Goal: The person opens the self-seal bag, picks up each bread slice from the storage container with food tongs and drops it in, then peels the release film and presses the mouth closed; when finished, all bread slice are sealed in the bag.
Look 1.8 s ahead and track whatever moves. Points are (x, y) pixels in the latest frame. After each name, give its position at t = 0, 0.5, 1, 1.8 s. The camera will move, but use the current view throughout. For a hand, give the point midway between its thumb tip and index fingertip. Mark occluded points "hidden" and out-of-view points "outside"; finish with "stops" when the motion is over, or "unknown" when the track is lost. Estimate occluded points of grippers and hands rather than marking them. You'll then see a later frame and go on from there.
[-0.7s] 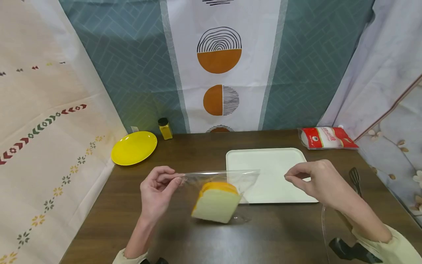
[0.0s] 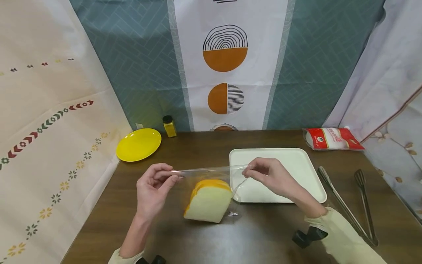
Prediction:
clear self-seal bag with bread slices: (210, 197) (199, 193) (195, 187) hidden
left hand: (173, 174) (158, 168) (160, 155) unknown
right hand: (244, 175) (229, 170) (220, 158) unknown

